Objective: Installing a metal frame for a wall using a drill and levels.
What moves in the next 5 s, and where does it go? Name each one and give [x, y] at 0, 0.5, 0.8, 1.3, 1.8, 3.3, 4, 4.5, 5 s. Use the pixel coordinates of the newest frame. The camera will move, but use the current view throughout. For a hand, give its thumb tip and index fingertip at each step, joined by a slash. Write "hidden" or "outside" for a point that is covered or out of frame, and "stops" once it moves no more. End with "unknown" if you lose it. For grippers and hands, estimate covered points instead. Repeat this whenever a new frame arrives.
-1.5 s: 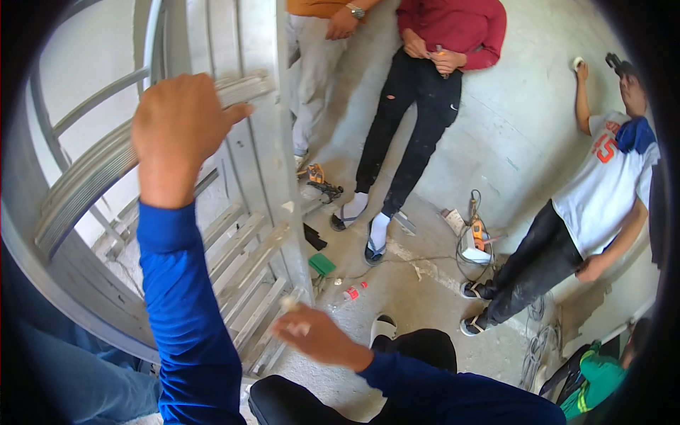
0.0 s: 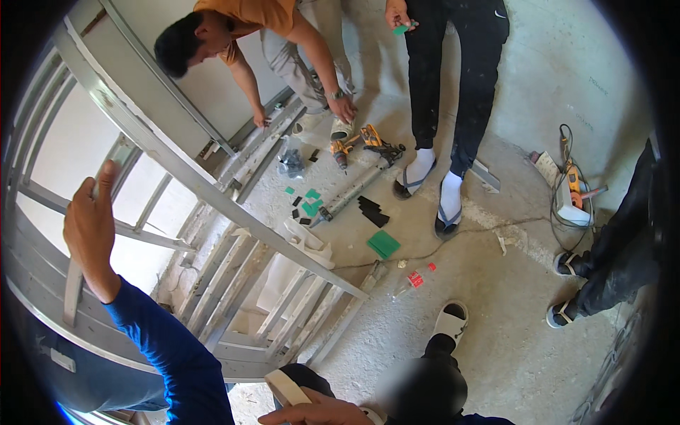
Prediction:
roll of masking tape: [287, 390] [307, 374] [304, 378] [305, 378] [309, 377] [300, 373] stops
right hand: outside/[269, 419] [301, 423]/[286, 406] [301, 424]/[288, 408] [299, 422]/[288, 408] [303, 421]/[292, 408] [294, 416]/[285, 405] stops

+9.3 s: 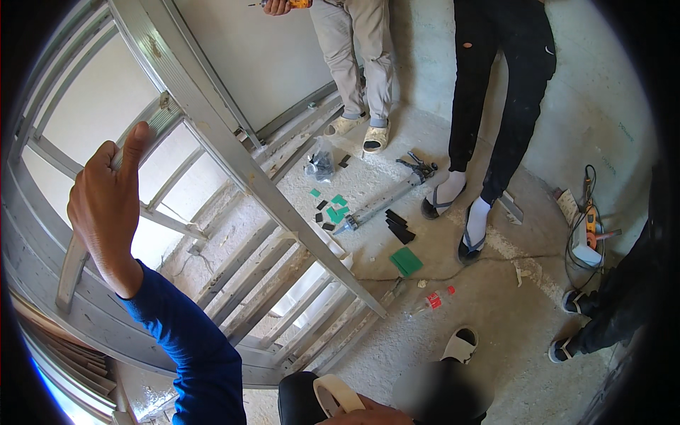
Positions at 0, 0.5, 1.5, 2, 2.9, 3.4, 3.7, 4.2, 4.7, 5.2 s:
left hand: [147, 134]/[114, 154] [149, 133]/[115, 154] [148, 131]/[118, 163] [148, 131]/[119, 162] [146, 131]/[118, 167] [146, 132]/[119, 170] [145, 132]/[119, 168] [146, 130]/[119, 172] [146, 132]/[120, 173] [130, 133]/[97, 144]

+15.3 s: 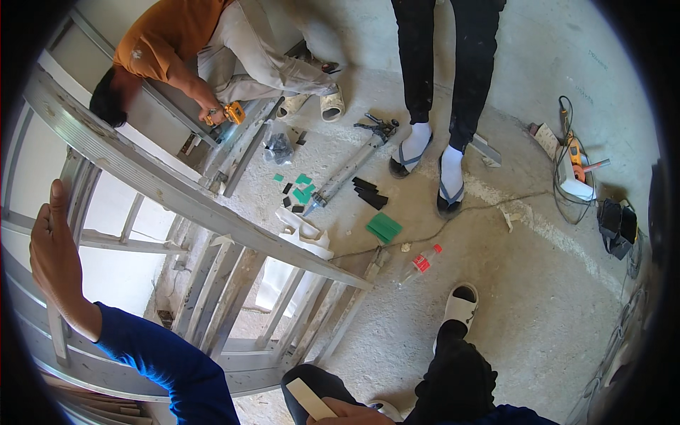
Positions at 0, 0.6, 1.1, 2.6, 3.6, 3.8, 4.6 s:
roll of masking tape: [310, 401] [311, 400] [312, 400] [313, 399] [284, 358] [302, 343] hidden
left hand: [63, 192]/[52, 200] [62, 192]/[52, 201] [62, 190]/[52, 200] [64, 191]/[53, 199] [54, 216]/[40, 215] [42, 222]/[44, 240] [34, 271]/[46, 279]
right hand: outside outside outside outside [282, 399]/[278, 392] [307, 373]/[308, 371] [287, 358]/[292, 371]

